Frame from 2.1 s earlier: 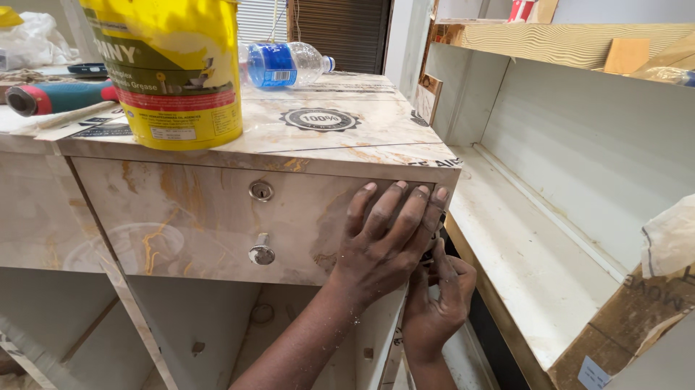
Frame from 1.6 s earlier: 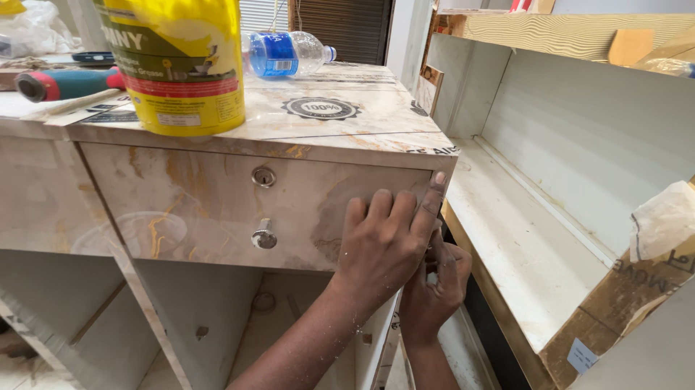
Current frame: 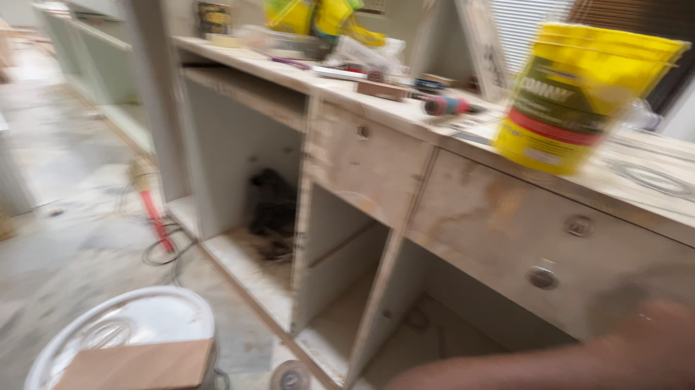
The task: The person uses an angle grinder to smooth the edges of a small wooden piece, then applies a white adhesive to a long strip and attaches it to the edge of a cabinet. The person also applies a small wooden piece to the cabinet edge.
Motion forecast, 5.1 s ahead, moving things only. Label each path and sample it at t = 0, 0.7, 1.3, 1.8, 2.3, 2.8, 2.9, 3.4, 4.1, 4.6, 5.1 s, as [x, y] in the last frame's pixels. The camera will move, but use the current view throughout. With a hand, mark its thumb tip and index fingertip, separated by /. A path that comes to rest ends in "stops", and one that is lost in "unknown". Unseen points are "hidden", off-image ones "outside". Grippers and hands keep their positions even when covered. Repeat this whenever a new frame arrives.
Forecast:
right hand: [567, 244]/[579, 240] outside outside outside outside outside stops

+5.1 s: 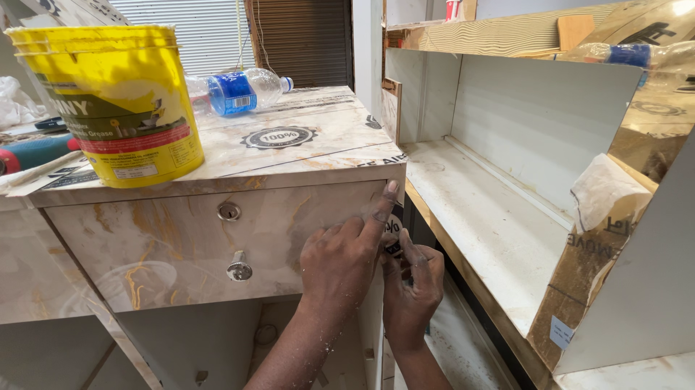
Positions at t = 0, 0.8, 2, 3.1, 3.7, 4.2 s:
long laminate edge strip with white back: [387, 358] [391, 364] [423, 363] [399, 365] [386, 346] [374, 344]
left hand: [383, 238]/[391, 186] [389, 236]/[393, 188] [404, 188]/[378, 167] [402, 187]/[375, 161] [394, 193]/[372, 169] [377, 197]/[361, 175]
right hand: [383, 257]/[400, 233] [385, 257]/[401, 233] [391, 258]/[409, 235] [384, 257]/[405, 238] [385, 241]/[410, 210] [386, 229]/[397, 189]

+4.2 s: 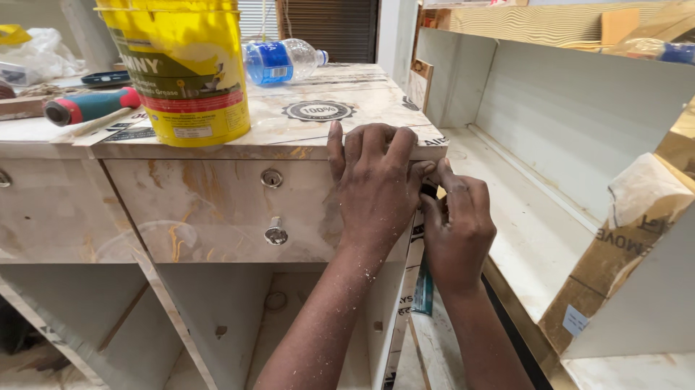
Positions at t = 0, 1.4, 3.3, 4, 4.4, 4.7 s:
long laminate edge strip with white back: [407, 295] [389, 312] outside outside hidden hidden
left hand: [421, 165]/[410, 143] [392, 283]/[379, 260] outside outside unknown
right hand: [424, 196]/[442, 159] [416, 191]/[429, 165] unknown

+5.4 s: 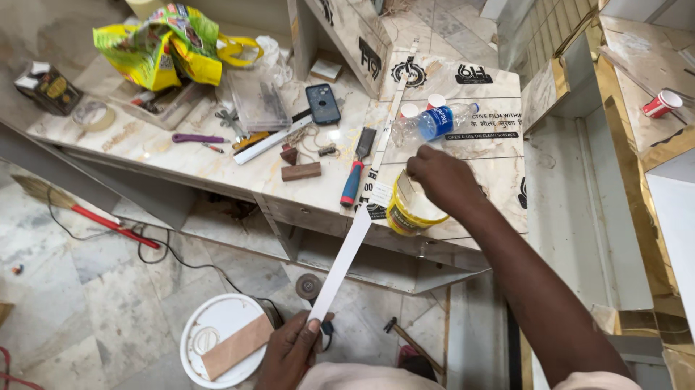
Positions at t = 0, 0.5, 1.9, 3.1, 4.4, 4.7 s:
long laminate edge strip with white back: [331, 284] [345, 274] [381, 212] [379, 207] [373, 258] [383, 263]
short flat glue spreader: [404, 186] [400, 185] [445, 200] [475, 187] [472, 203] [443, 219]
left hand: [314, 320]/[330, 318] [335, 310]/[349, 307] [396, 207]/[385, 206] [381, 209]/[386, 214] [374, 274]/[368, 233] [382, 279]/[382, 241]
right hand: [413, 180]/[409, 172] [410, 188]/[401, 171] [460, 186]/[449, 184] [522, 192]/[521, 181] [497, 233]/[479, 233] [473, 243]/[462, 250]

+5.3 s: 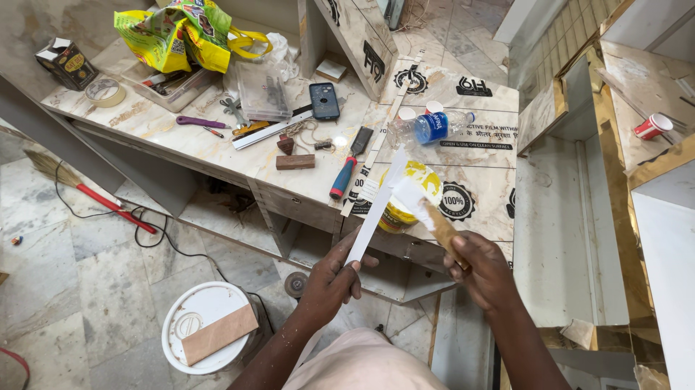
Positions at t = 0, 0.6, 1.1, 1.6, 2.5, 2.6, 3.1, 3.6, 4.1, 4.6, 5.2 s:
short flat glue spreader: [432, 220] [452, 193] [436, 196] [441, 209] [470, 170] [467, 176] [429, 205] [433, 199] [423, 205] [441, 175] [454, 202]
right hand: [462, 236]/[450, 241] [472, 220]/[478, 196] [451, 224]/[456, 203] [456, 241]/[446, 221] [482, 203]/[490, 182] [479, 212]/[486, 190] [452, 229]/[451, 207] [454, 226]/[453, 205] [442, 230]/[437, 210] [465, 214]/[455, 193] [477, 223]/[475, 205]

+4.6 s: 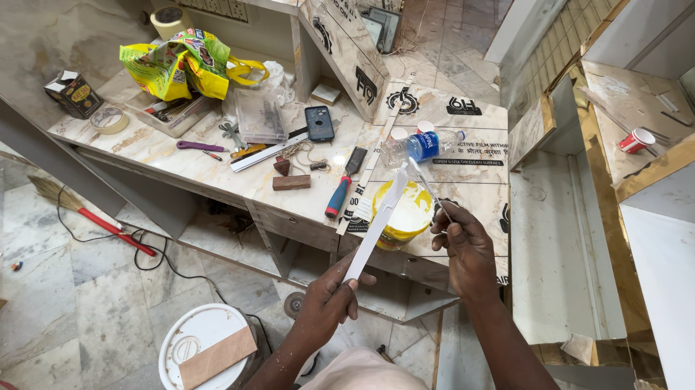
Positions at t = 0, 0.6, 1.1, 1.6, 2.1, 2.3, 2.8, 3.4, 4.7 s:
long laminate edge strip with white back: [357, 265] [349, 258] [358, 260] [359, 257] [380, 245] [376, 239] [379, 239] [373, 241] [366, 232]
short flat glue spreader: [430, 191] [446, 216] [430, 194] [431, 195] [414, 231] [413, 247] [432, 192] [416, 208] [405, 198]
left hand: [353, 282]/[358, 247] [347, 277]/[351, 243] [353, 278]/[360, 245] [355, 275]/[363, 243] [377, 260]/[387, 241] [377, 250]/[388, 247] [378, 251]/[386, 240] [369, 253]/[383, 237] [362, 249]/[372, 239]
right hand: [454, 228]/[444, 207] [468, 236]/[465, 219] [458, 219]/[445, 205] [459, 224]/[442, 212] [424, 258]/[423, 237] [441, 271]/[434, 252] [449, 222]/[445, 202] [424, 232]/[421, 212] [421, 230]/[414, 210]

